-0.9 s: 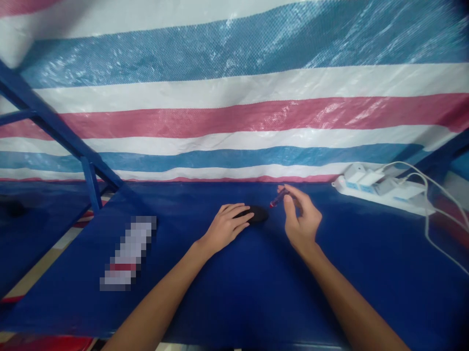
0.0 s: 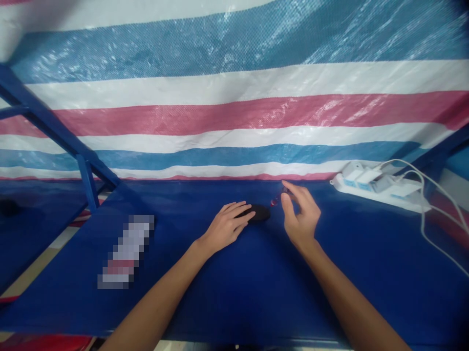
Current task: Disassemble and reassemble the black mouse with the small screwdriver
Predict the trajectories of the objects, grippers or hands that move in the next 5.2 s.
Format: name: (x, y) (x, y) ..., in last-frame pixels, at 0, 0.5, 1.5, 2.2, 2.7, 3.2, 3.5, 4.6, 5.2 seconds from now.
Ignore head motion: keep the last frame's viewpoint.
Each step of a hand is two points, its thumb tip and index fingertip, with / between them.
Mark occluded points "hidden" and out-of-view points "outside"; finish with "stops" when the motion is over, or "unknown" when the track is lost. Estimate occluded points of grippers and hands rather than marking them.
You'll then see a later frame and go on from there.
small screwdriver with clear and red handle: (276, 201) (276, 202) (279, 199) (267, 225) (299, 230) stops
left hand: (246, 222)/(257, 214) (247, 222)/(257, 214) (244, 224)/(256, 212) (240, 210)/(242, 200) (238, 206)/(242, 202) (238, 211)/(242, 207) (234, 208)/(238, 207) (234, 210)/(238, 211) (234, 210)/(237, 207)
right hand: (284, 196)/(282, 183) (281, 196)/(282, 183) (291, 192)/(293, 176) (268, 208)/(268, 209) (252, 218)/(250, 201) stops

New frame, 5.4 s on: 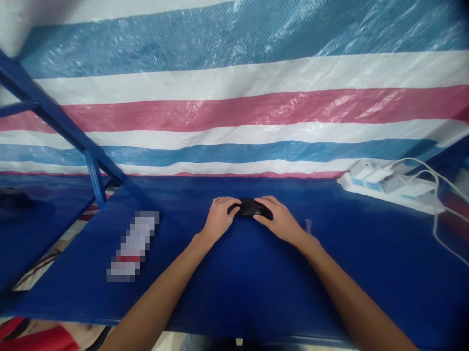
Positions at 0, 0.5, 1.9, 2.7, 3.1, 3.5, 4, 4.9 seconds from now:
small screwdriver with clear and red handle: (309, 229) (309, 229) (309, 229) (310, 237) (310, 239) (287, 195) (272, 198) (277, 198)
left hand: (238, 208)/(242, 204) (239, 207)/(243, 207) (249, 215)/(249, 203) (253, 222)/(256, 207) (253, 221)/(256, 206) (253, 221)/(257, 206) (254, 223)/(258, 207) (256, 224)/(260, 209)
right hand: (256, 215)/(253, 200) (256, 215)/(253, 200) (256, 215)/(252, 200) (269, 200)/(268, 197) (301, 221)/(307, 212) (292, 176)/(290, 164) (285, 191)/(283, 176) (283, 191)/(280, 176)

